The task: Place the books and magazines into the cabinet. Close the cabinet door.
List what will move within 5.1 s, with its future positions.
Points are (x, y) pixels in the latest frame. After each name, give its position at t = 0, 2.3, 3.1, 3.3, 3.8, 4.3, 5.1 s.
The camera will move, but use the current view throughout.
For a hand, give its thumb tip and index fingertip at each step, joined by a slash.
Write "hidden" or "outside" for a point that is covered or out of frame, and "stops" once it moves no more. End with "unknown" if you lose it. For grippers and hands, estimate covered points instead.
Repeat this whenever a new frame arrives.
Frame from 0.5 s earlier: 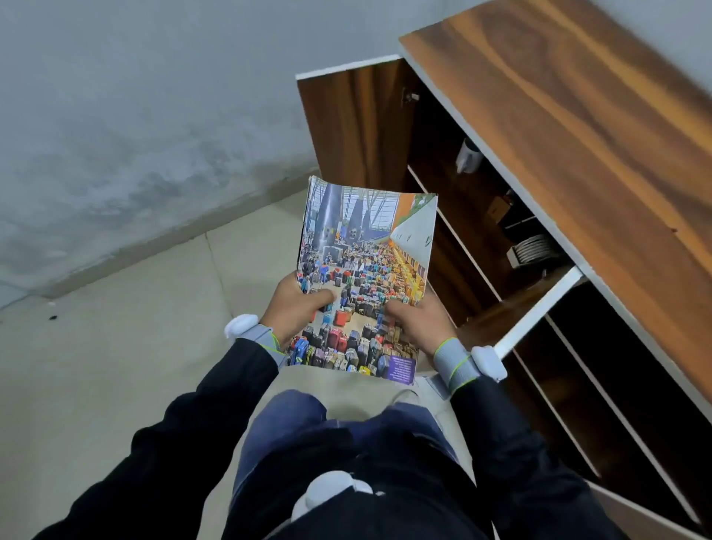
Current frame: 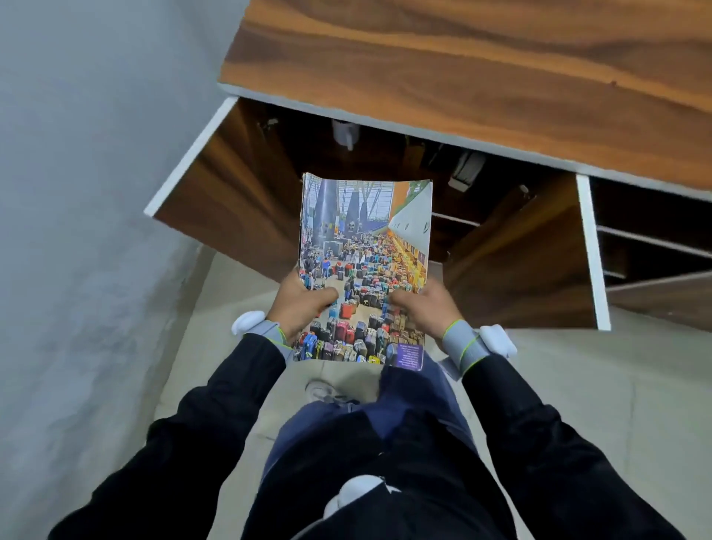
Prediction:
stack of colorful magazines: (364, 271) (352, 210) (347, 201) (347, 201) (347, 201) (347, 201) hidden
wooden cabinet door with white edge: (236, 191) (236, 191) (236, 191) (236, 191) (236, 191) (242, 167) (302, 183)
left hand: (328, 299)/(323, 290) (330, 218)/(328, 220) (333, 236)/(334, 237) (335, 259)/(334, 262) (311, 275)/(316, 277) (208, 195)/(211, 173) (304, 242)/(302, 216)
right hand: (392, 299)/(397, 303) (354, 229)/(361, 227) (344, 234)/(343, 230) (342, 255)/(340, 253) (323, 265)/(322, 266) (210, 175)/(216, 177) (319, 223)/(315, 220)

